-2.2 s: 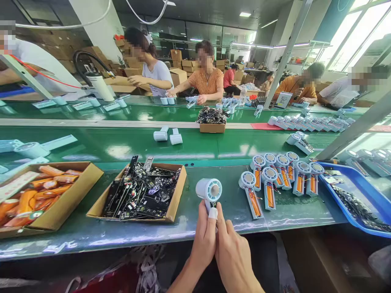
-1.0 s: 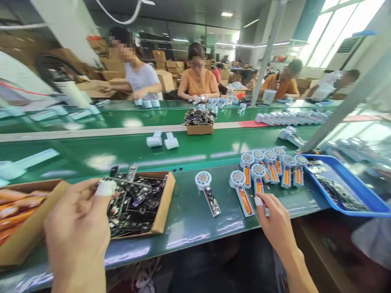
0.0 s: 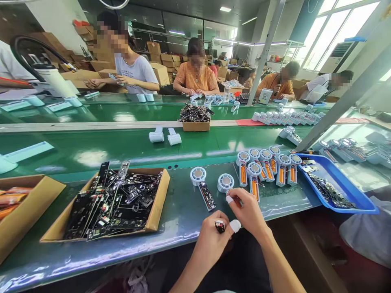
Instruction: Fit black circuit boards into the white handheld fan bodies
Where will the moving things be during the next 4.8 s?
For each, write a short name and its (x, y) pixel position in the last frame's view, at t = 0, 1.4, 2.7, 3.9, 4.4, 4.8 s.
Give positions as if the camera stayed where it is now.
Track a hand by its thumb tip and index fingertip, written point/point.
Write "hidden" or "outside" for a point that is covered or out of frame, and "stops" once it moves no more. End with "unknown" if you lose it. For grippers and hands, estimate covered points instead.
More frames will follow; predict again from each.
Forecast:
white handheld fan body: (228, 192) (221, 206) (221, 208) (220, 209) stops
black circuit board: (221, 226) (207, 218) (211, 219) (201, 212) (207, 210) (207, 212)
left hand: (236, 220)/(229, 238) (217, 215)/(216, 223) (199, 232)/(208, 233) (210, 210)/(208, 221) (206, 213)/(210, 225) (203, 217)/(210, 224)
right hand: (232, 198)/(229, 201) (227, 216)/(215, 216) (223, 220)/(218, 227) (220, 212)/(217, 221) (218, 210)/(217, 217) (218, 209)/(217, 218)

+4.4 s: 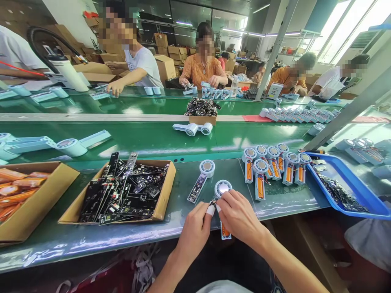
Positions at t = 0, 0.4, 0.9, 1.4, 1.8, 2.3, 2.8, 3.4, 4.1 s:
white handheld fan body: (224, 207) (225, 207) (223, 207) (221, 208) (219, 209) (219, 209) (220, 210) (219, 211) (216, 212)
black circuit board: (211, 204) (212, 206) (211, 206) (207, 207) (207, 208) (206, 215) (204, 213) (206, 209) (205, 216)
left hand: (210, 207)/(214, 219) (208, 210)/(214, 218) (209, 208)/(211, 220) (207, 208)/(210, 221) (202, 214)/(210, 197) (203, 217)/(216, 206) (202, 222)/(217, 211) (215, 211)/(213, 219) (207, 216)/(211, 207)
right hand: (222, 205)/(221, 212) (223, 204)/(221, 212) (223, 203)/(216, 207) (234, 198)/(224, 193) (232, 215)/(220, 215) (220, 204)/(220, 217) (219, 201)/(214, 203) (220, 212)/(209, 213) (221, 208)/(215, 211)

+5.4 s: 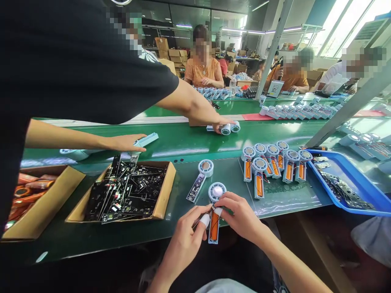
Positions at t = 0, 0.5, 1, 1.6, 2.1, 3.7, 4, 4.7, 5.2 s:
white handheld fan body: (215, 211) (218, 207) (218, 216) (214, 210) (211, 204) (218, 204) (215, 202) (214, 207) (217, 202)
black circuit board: (201, 217) (204, 217) (201, 230) (198, 214) (195, 214) (230, 225) (235, 213) (227, 229) (221, 217)
left hand: (206, 217)/(214, 208) (208, 215)/(214, 208) (203, 227)/(215, 213) (201, 217)/(209, 201) (204, 215)/(211, 206) (223, 211)/(223, 199) (216, 206)/(215, 196) (213, 209)/(217, 197) (214, 205)/(221, 203)
right hand: (218, 207)/(212, 210) (218, 208)/(209, 207) (231, 212)/(222, 214) (219, 204)/(212, 203) (221, 205)/(210, 207) (229, 206)/(229, 204) (234, 208)/(229, 202) (222, 208)/(231, 240) (223, 226)/(222, 207)

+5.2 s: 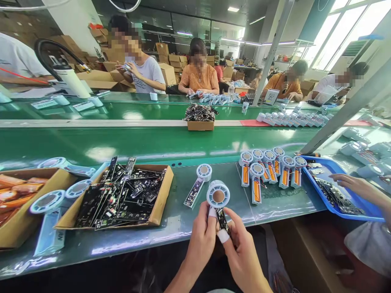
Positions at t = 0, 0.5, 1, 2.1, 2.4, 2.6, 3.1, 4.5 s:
white handheld fan body: (199, 184) (199, 184) (202, 180) (221, 140) stops
white handheld fan body: (218, 207) (214, 201) (222, 179) (229, 136) stops
black circuit board: (222, 221) (218, 212) (223, 186) (230, 140) stops
white handheld fan body: (246, 167) (246, 167) (246, 167) (246, 167) (240, 179) (225, 192) (230, 188) (231, 189)
white handheld fan body: (256, 181) (256, 181) (256, 181) (256, 177) (251, 182) (237, 185) (242, 182) (242, 183)
left hand: (212, 210)/(219, 208) (214, 205)/(213, 196) (194, 182)/(202, 188) (240, 162)/(241, 156) (243, 163)/(241, 159) (218, 177)/(225, 173) (136, 166)/(142, 164) (212, 201)/(215, 200)
right hand: (221, 231)/(220, 212) (222, 223)/(217, 197) (208, 194)/(215, 190) (249, 194)/(252, 184) (242, 198)/(245, 187) (227, 204)/(229, 193) (236, 203)/(237, 190) (235, 203)/(234, 190)

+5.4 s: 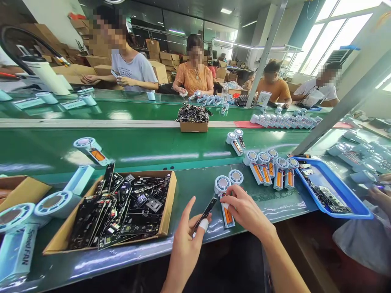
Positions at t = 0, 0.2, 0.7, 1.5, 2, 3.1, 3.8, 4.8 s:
white handheld fan body: (225, 200) (224, 205) (222, 207) (222, 208) (223, 207) (216, 215) stops
black circuit board: (205, 214) (202, 210) (196, 216) (208, 209) (209, 211) (195, 220) (200, 214) (202, 213)
left hand: (205, 221)/(199, 202) (213, 212)/(210, 209) (208, 230)/(201, 210) (219, 206)/(218, 216) (224, 207)/(224, 214) (208, 216)/(210, 218) (201, 216)/(205, 223) (195, 220)/(204, 223)
right hand: (231, 204)/(220, 204) (227, 203)/(217, 206) (224, 207)/(214, 205) (226, 214)/(218, 198) (230, 206)/(221, 196) (216, 213)/(209, 218) (214, 212)/(210, 218) (214, 210)/(212, 219)

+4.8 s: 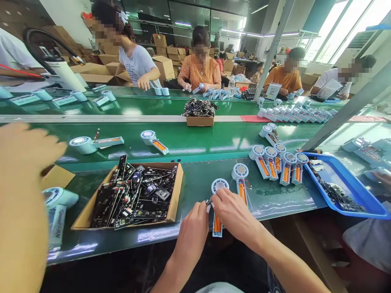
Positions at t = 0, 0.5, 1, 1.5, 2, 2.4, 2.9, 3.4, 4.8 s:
left hand: (201, 209)/(209, 213) (209, 204)/(211, 217) (209, 204)/(208, 217) (211, 204)/(208, 217) (201, 208)/(205, 196) (211, 206)/(216, 207) (204, 208)/(210, 196) (206, 211)/(212, 202) (206, 210)/(214, 201)
right hand: (219, 201)/(217, 209) (218, 200)/(214, 205) (219, 199)/(215, 204) (217, 199)/(212, 203) (219, 207)/(212, 208) (219, 206)/(213, 208) (221, 194)/(217, 197) (220, 200)/(213, 204) (219, 199)/(216, 206)

